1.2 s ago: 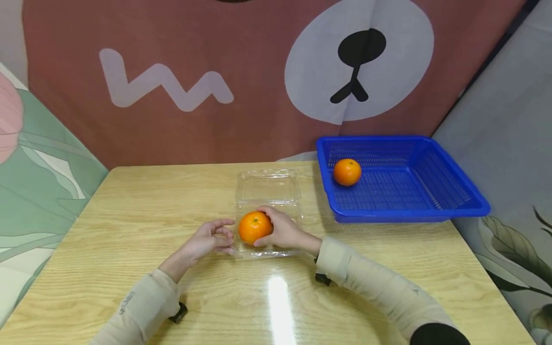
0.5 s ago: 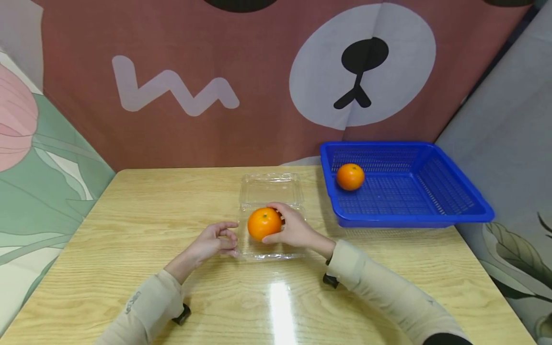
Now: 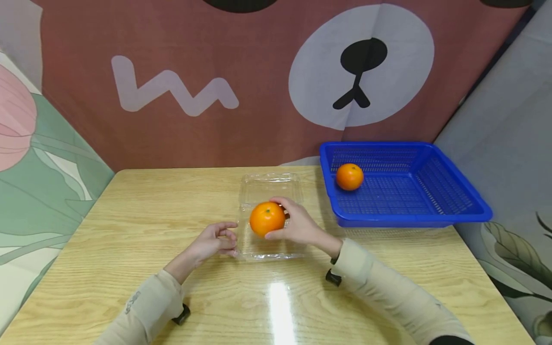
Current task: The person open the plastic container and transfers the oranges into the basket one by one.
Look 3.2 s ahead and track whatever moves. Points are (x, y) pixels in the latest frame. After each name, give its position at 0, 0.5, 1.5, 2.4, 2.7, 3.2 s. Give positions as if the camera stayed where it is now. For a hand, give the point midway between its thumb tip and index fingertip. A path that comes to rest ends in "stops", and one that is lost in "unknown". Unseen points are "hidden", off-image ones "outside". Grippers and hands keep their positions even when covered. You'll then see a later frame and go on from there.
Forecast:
orange: (267, 219) (273, 206) (299, 190) (341, 157) (355, 152) (376, 137)
right hand: (269, 217) (276, 205) (300, 188) (344, 155) (358, 149) (380, 134)

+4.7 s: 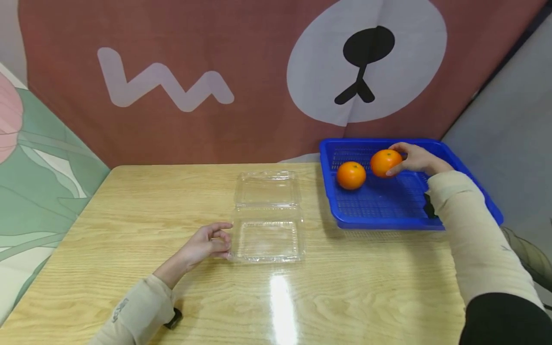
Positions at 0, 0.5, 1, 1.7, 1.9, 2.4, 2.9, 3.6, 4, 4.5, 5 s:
orange: (386, 163) (380, 173) stops
right hand: (389, 161) (383, 171) (385, 171) (389, 161) (386, 156) (383, 154) (377, 157) (349, 192) (333, 210) (316, 228) (311, 235)

